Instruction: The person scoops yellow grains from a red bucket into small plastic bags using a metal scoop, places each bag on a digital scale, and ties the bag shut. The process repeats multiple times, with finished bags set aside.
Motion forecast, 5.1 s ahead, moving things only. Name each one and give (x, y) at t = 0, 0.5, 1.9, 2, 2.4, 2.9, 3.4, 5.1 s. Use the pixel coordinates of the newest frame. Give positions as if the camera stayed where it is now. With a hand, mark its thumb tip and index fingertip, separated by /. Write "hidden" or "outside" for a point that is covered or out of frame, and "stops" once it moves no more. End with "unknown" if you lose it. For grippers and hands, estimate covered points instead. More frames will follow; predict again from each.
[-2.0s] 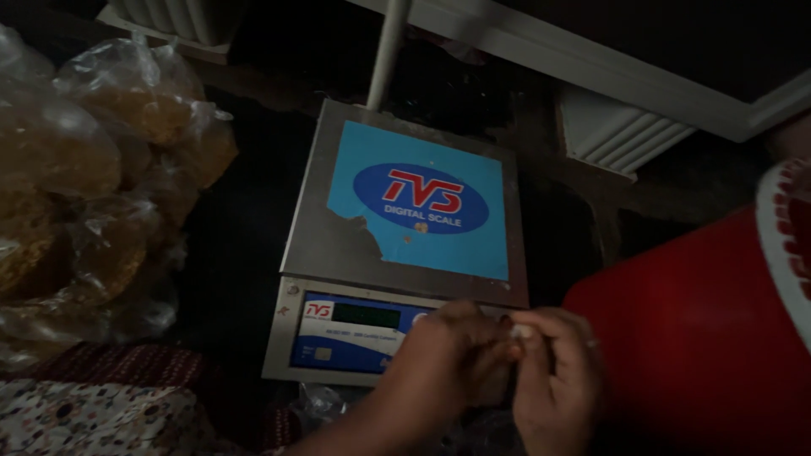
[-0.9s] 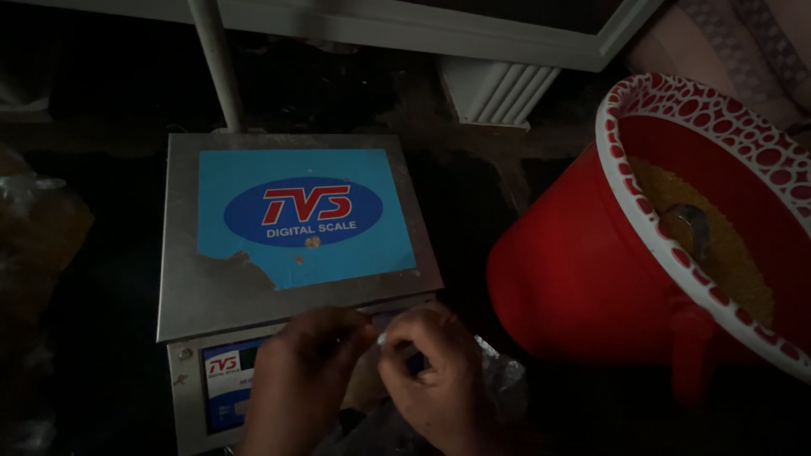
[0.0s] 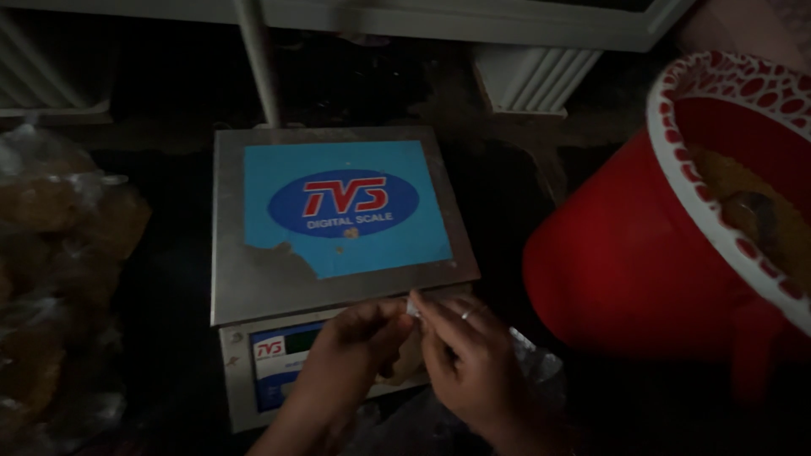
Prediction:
small knotted plastic bag of yellow grains: (405, 348) (412, 340) outside outside outside outside outside hidden
small clear plastic bag: hidden hidden hidden hidden (382, 336) (379, 355) (383, 376) (326, 330)
left hand: (404, 310)/(415, 329) (430, 374)/(414, 310) (271, 338)/(266, 314) (339, 351)/(339, 327) (393, 387)/(395, 387) (398, 390)/(398, 381) (364, 392)/(347, 399) (270, 397)/(262, 345)
right hand: (424, 324)/(417, 289) (457, 318)/(446, 309) unknown

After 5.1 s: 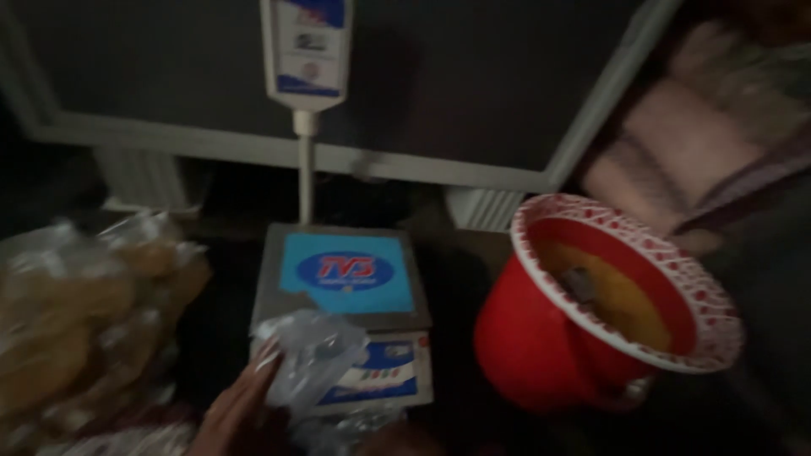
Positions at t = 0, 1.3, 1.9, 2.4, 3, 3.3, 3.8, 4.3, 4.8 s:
small clear plastic bag: (313, 355) (360, 277) (361, 273) (370, 269) (366, 276) stops
metal scoop: (578, 286) hidden (599, 264) (520, 209) (404, 237) (399, 237) (400, 233) (401, 230) (407, 229)
left hand: (269, 401)/(273, 356) (340, 308)/(332, 252) (360, 291)/(334, 254) (366, 296)/(339, 252) (369, 304)/(344, 252) stops

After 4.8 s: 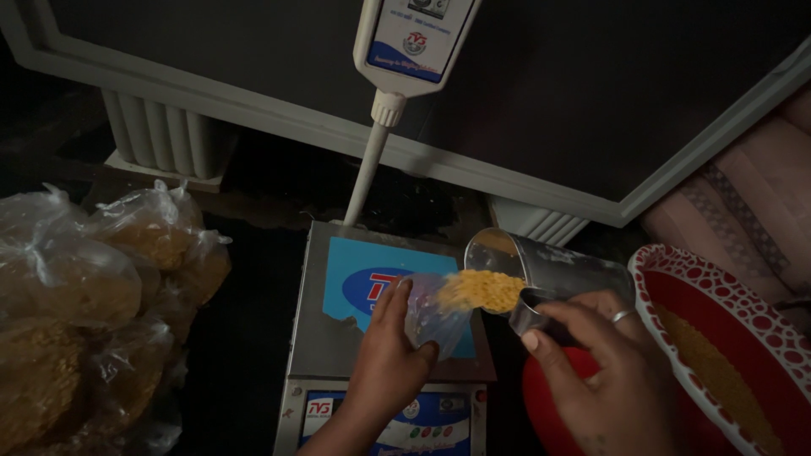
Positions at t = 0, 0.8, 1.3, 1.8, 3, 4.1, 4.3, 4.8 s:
small clear plastic bag: (435, 314) (437, 319) (436, 317) (442, 320) outside outside outside outside
metal scoop: (535, 277) (532, 284) (561, 281) hidden (763, 411) stops
left hand: (434, 350)/(403, 275) (432, 349)/(403, 273) (432, 348)/(403, 273) (434, 334)/(410, 277) outside outside outside outside
right hand: (524, 329)/(540, 309) (502, 352)/(512, 325) (585, 341)/(589, 331) unknown

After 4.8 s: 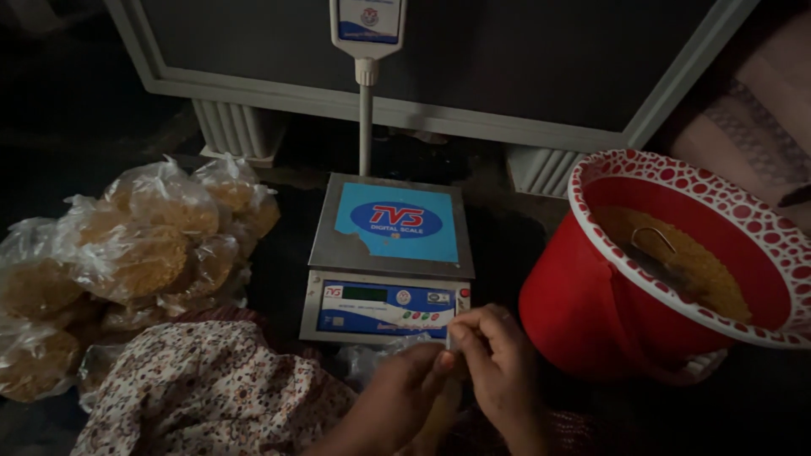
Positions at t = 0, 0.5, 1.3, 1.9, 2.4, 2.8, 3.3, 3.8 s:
small clear plastic bag: (441, 399) (416, 367) (413, 390) (414, 379) (434, 355) (448, 399) (424, 396) (420, 392)
left hand: (450, 361)/(453, 373) (417, 332)/(413, 331) (413, 336)/(420, 352) (416, 350)/(423, 356) (404, 338)/(416, 352) (447, 369)/(452, 368) (433, 359)/(431, 351) (419, 353)/(418, 337)
right hand: (455, 329)/(452, 333) (427, 346)/(438, 315) (427, 353)/(435, 338) (454, 331)/(446, 325) (495, 330)/(480, 337) (466, 334)/(457, 361) (443, 363)/(441, 350) (430, 359)/(438, 351)

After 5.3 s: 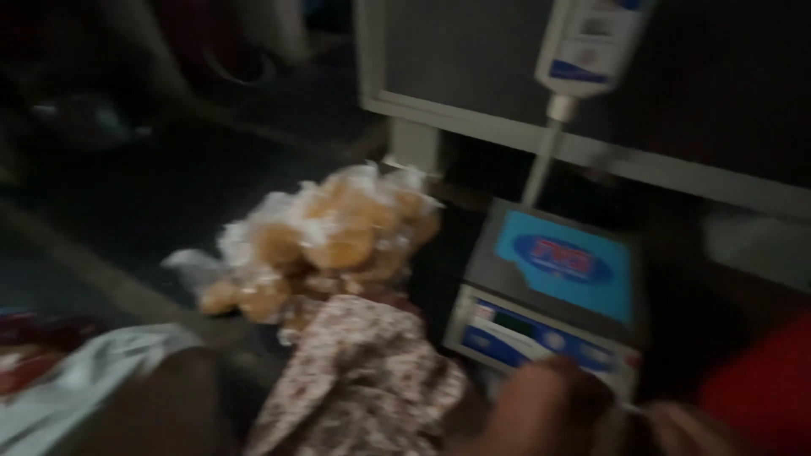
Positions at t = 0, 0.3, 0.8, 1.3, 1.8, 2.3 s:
small clear plastic bag: (621, 424) (561, 358) (456, 243) hidden hidden hidden
small clear plastic bag: hidden hidden hidden hidden (554, 415) (562, 398)

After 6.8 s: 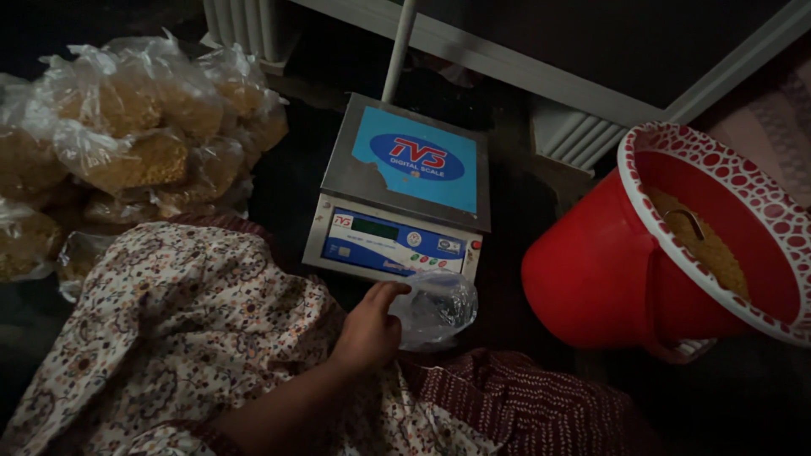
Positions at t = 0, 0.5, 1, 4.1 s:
small clear plastic bag: (435, 308) (430, 312) (435, 326) (458, 174)
metal scoop: (684, 231) (684, 231) (684, 231) (632, 201)
left hand: (385, 322)/(405, 290) (386, 323)/(404, 288) (396, 335)/(407, 299) (431, 195)/(425, 141)

